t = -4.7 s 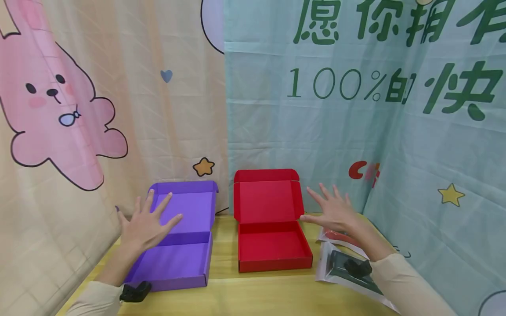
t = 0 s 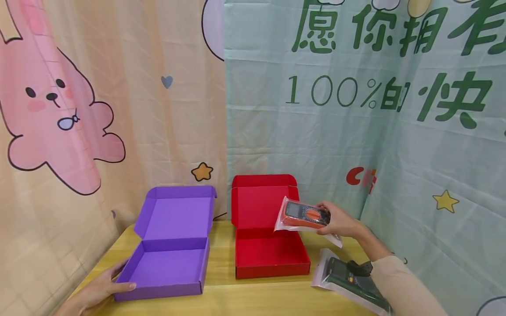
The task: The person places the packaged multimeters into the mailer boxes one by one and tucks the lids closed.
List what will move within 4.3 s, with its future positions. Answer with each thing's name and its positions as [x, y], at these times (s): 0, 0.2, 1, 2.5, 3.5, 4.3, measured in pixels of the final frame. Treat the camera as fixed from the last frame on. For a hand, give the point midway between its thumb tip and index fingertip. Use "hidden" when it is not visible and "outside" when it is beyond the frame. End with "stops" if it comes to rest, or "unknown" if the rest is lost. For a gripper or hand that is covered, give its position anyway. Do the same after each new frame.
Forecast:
purple mailer box: [172, 245] [172, 245] [172, 246] [170, 247] [171, 231] [170, 238]
bagged orange multimeter: [305, 217] [297, 217] [265, 220] [209, 234] [172, 249] [163, 260]
right hand: [313, 221] [305, 221] [272, 225] [217, 237] [182, 252] [173, 261]

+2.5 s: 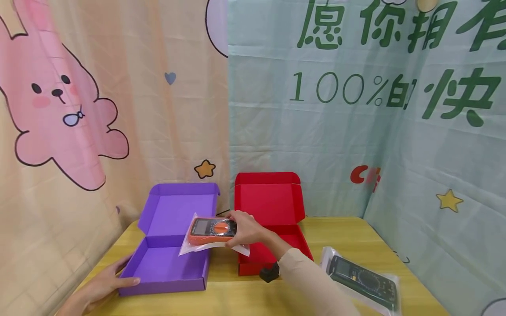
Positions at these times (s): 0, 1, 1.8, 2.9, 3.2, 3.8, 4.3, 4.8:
purple mailer box: [174, 243] [175, 227] [174, 235] stops
bagged orange multimeter: [213, 231] [175, 245] [167, 256] [167, 260] [169, 261] stops
left hand: [132, 269] [132, 270] [133, 269] [133, 268] [133, 267] [130, 229] [136, 222] [143, 225]
right hand: [221, 234] [185, 249] [177, 257] [173, 259] [176, 249] [207, 209] stops

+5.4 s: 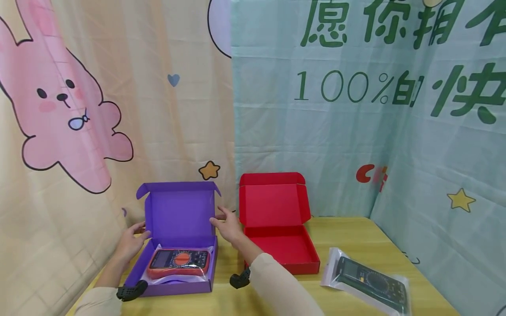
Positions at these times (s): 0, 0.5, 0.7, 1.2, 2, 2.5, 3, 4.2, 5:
purple mailer box: [179, 237] [176, 238] [175, 239] [172, 240] [171, 243] [171, 244] [169, 250] [170, 262] [171, 266]
left hand: [143, 229] [142, 236] [141, 238] [140, 244] [135, 241] [119, 238] unknown
right hand: [212, 213] [208, 220] [207, 223] [207, 231] [206, 234] [203, 231] [200, 245] [201, 269] [201, 279]

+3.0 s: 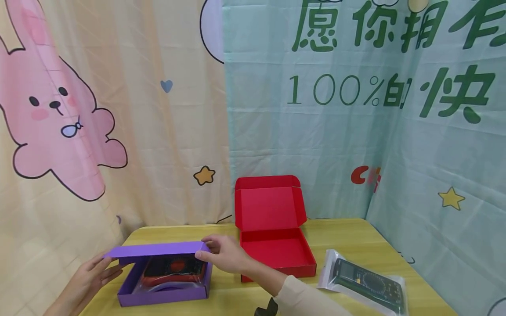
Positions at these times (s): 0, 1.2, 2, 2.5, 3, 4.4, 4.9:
purple mailer box: [164, 255] [165, 268] [166, 272] [166, 274] [167, 277] stops
right hand: [195, 250] [196, 274] [196, 284] [197, 291] [197, 290] [187, 288] [187, 289]

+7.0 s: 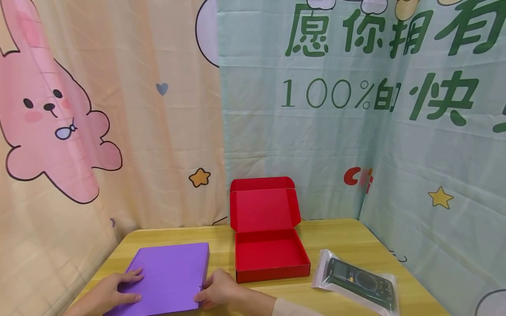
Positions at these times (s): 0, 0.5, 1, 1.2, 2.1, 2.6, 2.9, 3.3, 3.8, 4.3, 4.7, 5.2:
purple mailer box: [164, 278] [165, 279] [165, 279] [164, 279] [165, 276] [165, 272] [167, 268] [168, 260] stops
left hand: [137, 290] [137, 290] [136, 293] [137, 295] [137, 294] [136, 290] [138, 284] [140, 276] [144, 269] [162, 245] [179, 231] [202, 228]
right hand: [193, 300] [193, 300] [195, 298] [196, 295] [189, 291] [190, 287] [190, 280] [189, 272] [191, 266] [207, 249] [225, 241] [254, 232]

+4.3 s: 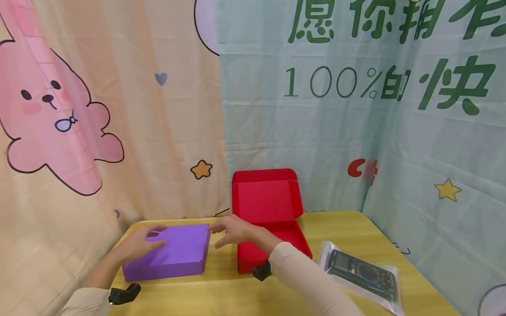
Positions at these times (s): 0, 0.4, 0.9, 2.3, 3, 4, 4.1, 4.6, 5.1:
bagged dark green multimeter: [361, 274] [361, 274] [361, 274] [361, 274] [355, 272] [358, 263] [357, 258] [333, 235] [299, 230]
left hand: [164, 237] [181, 223] [203, 221] [236, 255] stops
right hand: [208, 241] [227, 233] [255, 225] [332, 251] [351, 269] [354, 262] [353, 257] [328, 237] [296, 233]

